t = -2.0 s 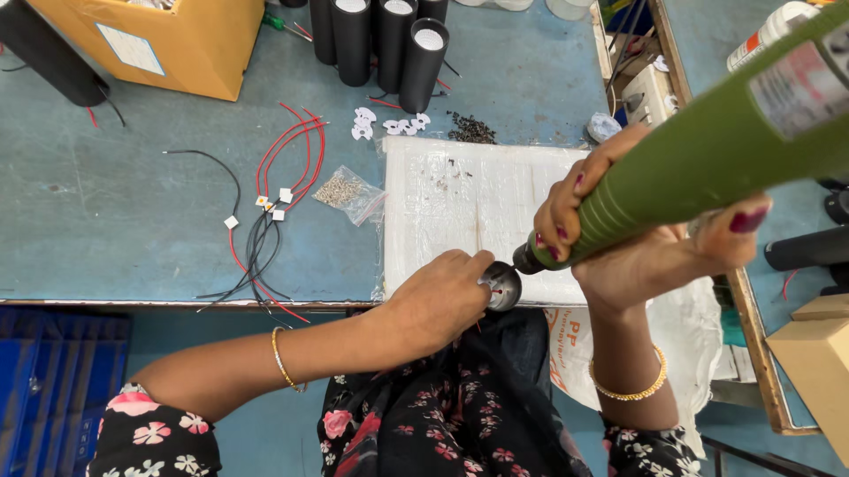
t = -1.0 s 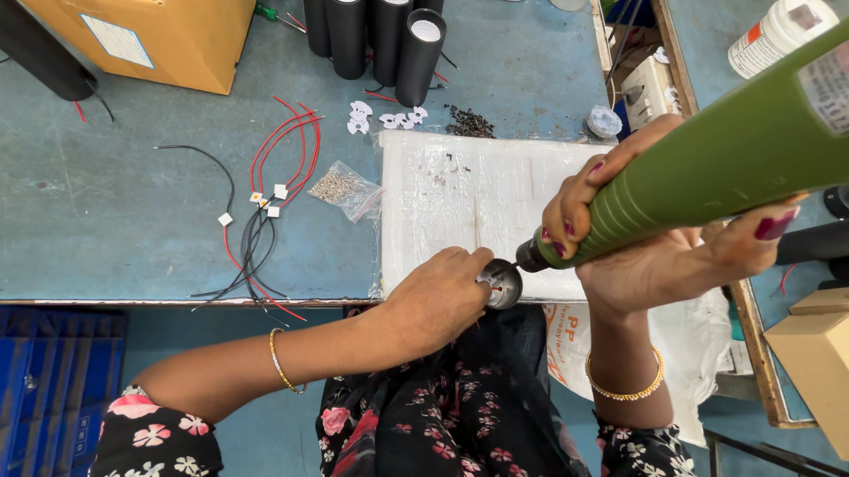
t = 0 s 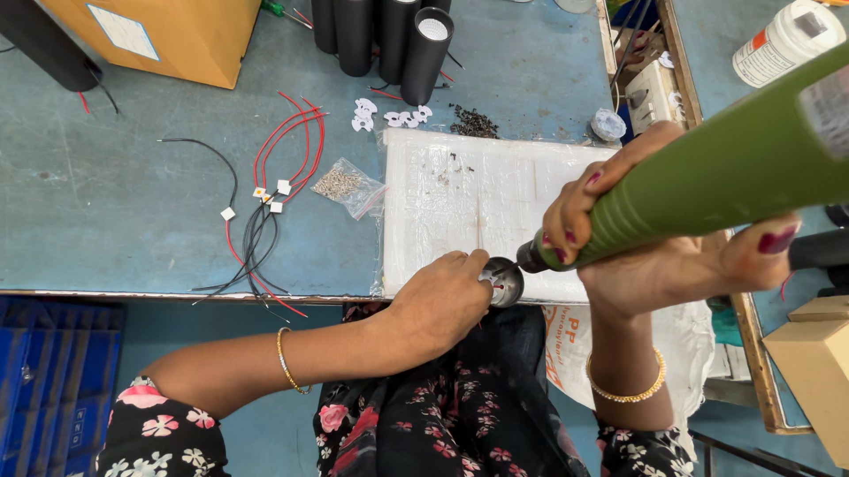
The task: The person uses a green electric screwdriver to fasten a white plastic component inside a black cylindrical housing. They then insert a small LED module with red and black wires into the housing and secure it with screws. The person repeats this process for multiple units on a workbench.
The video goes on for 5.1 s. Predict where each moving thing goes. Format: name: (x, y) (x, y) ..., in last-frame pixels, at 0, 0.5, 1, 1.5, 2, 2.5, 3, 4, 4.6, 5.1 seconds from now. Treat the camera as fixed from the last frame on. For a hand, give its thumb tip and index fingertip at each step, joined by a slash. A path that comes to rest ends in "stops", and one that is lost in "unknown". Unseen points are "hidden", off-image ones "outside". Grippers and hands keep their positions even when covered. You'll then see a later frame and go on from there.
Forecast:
green electric screwdriver: (710, 170) (763, 180) (716, 48) (681, 83) (711, 108) (750, 176) (772, 296) (719, 252) (736, 286) (696, 293)
black cylindrical housing with LED: (500, 284) (492, 273) (492, 254) (492, 263) (485, 262) (485, 262) (485, 262) (485, 262) (491, 273) (497, 313)
left hand: (477, 314)/(471, 302) (480, 305)/(473, 289) (486, 289)/(485, 259) (497, 294)/(501, 232) (421, 172)/(426, 168) (421, 159)/(417, 158) (444, 290)/(431, 279) (494, 335)/(481, 274) (499, 313)/(495, 251) (474, 334)/(482, 301)
right hand: (793, 284)/(616, 202) outside/(810, 129) (742, 83)/(635, 77) (711, 112)/(615, 111) (743, 142)/(639, 135) (808, 225)/(682, 206) (847, 270)/(782, 254) (842, 281)/(711, 225) outside/(832, 301) (786, 296)/(758, 313)

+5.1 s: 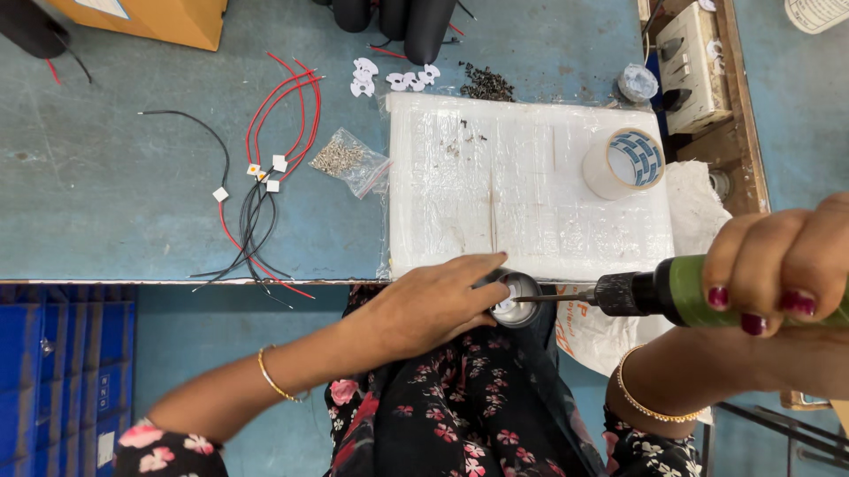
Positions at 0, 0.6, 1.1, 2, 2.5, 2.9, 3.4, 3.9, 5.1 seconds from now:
green electric screwdriver: (743, 291) (725, 284) (716, 274) (712, 284) (717, 296) (712, 321) (720, 304) (731, 306) (730, 265)
black cylindrical housing with LED: (512, 299) (516, 287) (520, 282) (530, 281) (532, 278) (533, 281) (531, 281) (517, 281) (520, 286)
left hand: (488, 326)/(497, 291) (482, 310)/(488, 284) (492, 308)/(482, 286) (498, 303)/(482, 294) (499, 300)/(484, 287) (494, 305)/(488, 296) (493, 305)/(493, 291) (525, 317)/(537, 247) (523, 317)/(536, 266)
right hand: outside/(815, 317) (837, 286)/(802, 267) (842, 277)/(800, 226) (845, 354)/(766, 258) (817, 320)/(769, 276) (681, 343)/(691, 347) (787, 334)/(709, 293) (804, 316)/(722, 306) outside/(711, 232)

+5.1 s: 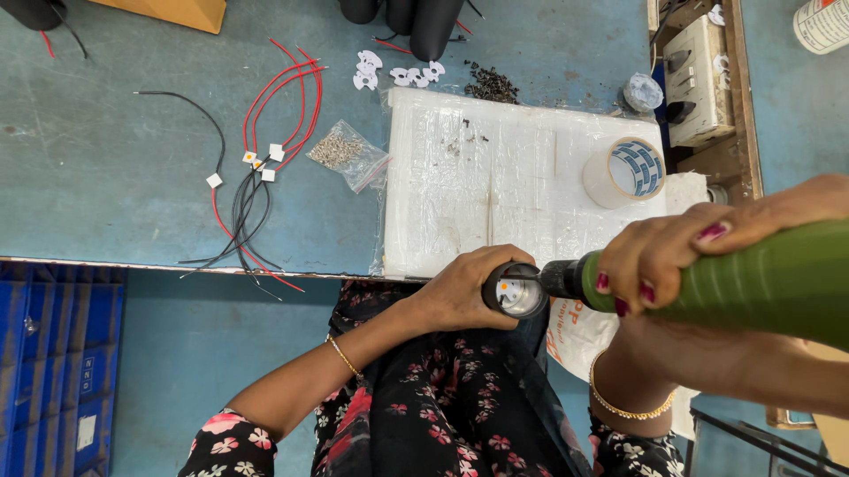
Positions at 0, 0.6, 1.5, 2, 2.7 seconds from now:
green electric screwdriver: (730, 282) (739, 278) (792, 243) (786, 160) outside
black cylindrical housing with LED: (513, 290) (517, 291) (513, 286) (484, 294) (332, 204)
left hand: (515, 322)/(531, 271) (522, 321)/(533, 269) (519, 321)/(531, 269) (503, 316)/(509, 266) (393, 189)/(350, 135)
right hand: outside/(710, 246) (700, 291)/(724, 236) outside (847, 149)/outside (534, 195)/(533, 190)

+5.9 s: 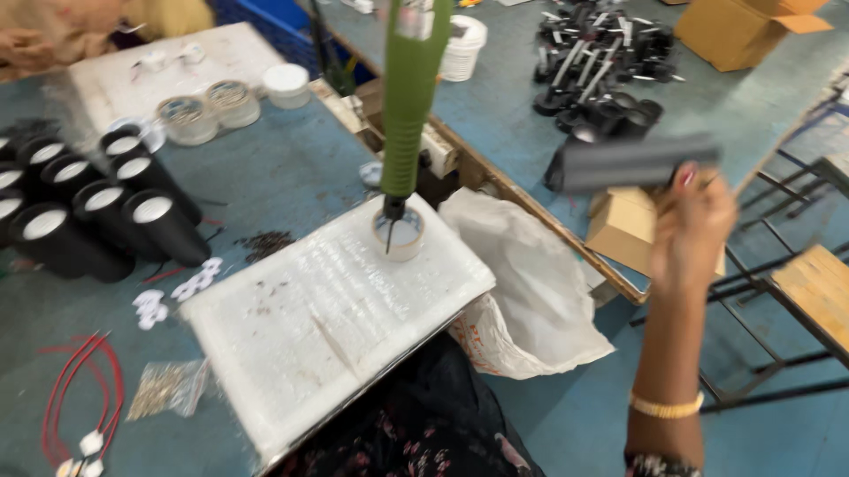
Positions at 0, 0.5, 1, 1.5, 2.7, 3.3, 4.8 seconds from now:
black cylindrical housing: (637, 164) (383, 366) (380, 403) (386, 433) (405, 476) (398, 457) outside
black plastic ring: hidden hidden hidden hidden hidden (415, 433) (24, 419)
left hand: (184, 400)/(61, 440) (386, 368)/(355, 332) (378, 437)/(360, 379) outside/(360, 408) outside/(409, 476) outside/(392, 431) outside
right hand: (680, 180)/(680, 190) (398, 339)/(382, 344) (397, 418)/(403, 393) (414, 463)/(432, 429) outside/(427, 476) (419, 471)/(430, 453) (29, 443)/outside

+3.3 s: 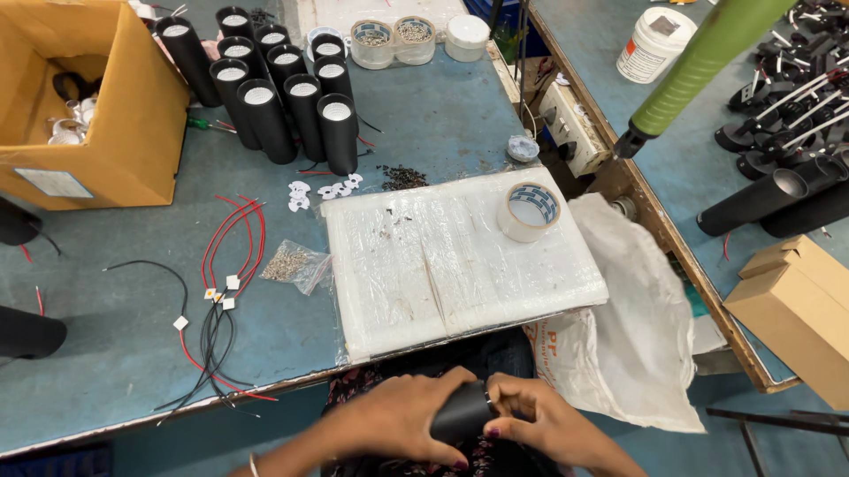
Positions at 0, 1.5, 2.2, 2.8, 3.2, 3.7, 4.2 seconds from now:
black cylindrical housing: (460, 413) (286, 408) (278, 394) (457, 320) (453, 285) stops
black plastic ring: (488, 400) (194, 242) (161, 225) stops
LED module with red and black wires: (180, 322) (180, 322) (172, 211) (608, 279) (567, 308) (513, 319) (494, 329)
left hand: (453, 466)/(463, 389) (323, 416)/(299, 387) (321, 398)/(292, 368) (488, 336)/(465, 295) (479, 305)/(450, 259) (454, 337)/(444, 295) (465, 357)/(468, 333)
right hand: (485, 435)/(498, 425) (198, 261)/(181, 253) (213, 199)/(201, 197) (626, 293)/(624, 290) (589, 324)/(578, 311) (540, 319)/(532, 311) (522, 331)/(514, 320)

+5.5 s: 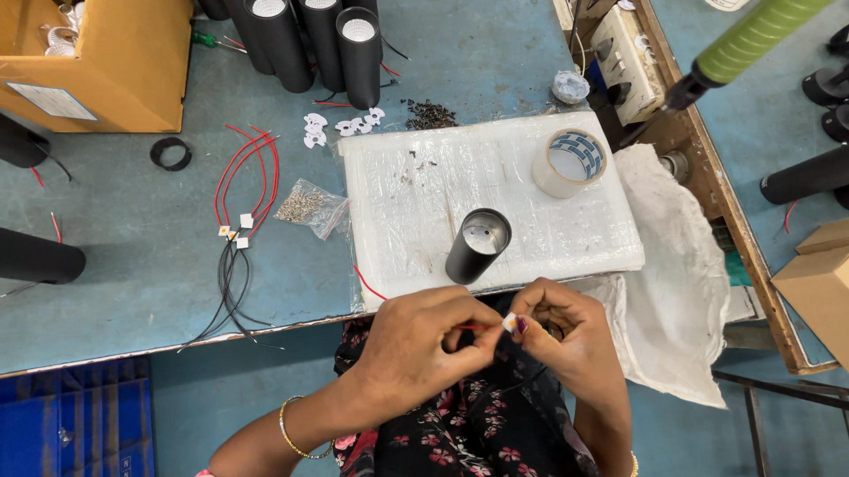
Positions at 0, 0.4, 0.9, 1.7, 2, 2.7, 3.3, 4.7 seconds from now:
LED module with red and black wires: (509, 322) (511, 326) (510, 311) (505, 305) (515, 305) (511, 303) stops
left hand: (496, 340)/(492, 327) (493, 338)/(491, 323) (497, 328)/(491, 312) (491, 299)/(494, 305) (490, 285)/(495, 299) (507, 318)/(500, 311) (502, 313)/(496, 312) (472, 305)/(476, 296)
right hand: (515, 323)/(517, 322) (551, 297)/(524, 304) (527, 320)/(512, 302) (526, 310)/(508, 301) (541, 306)/(520, 302) (532, 306)/(517, 304) (530, 313)/(513, 306) (542, 307)/(530, 290)

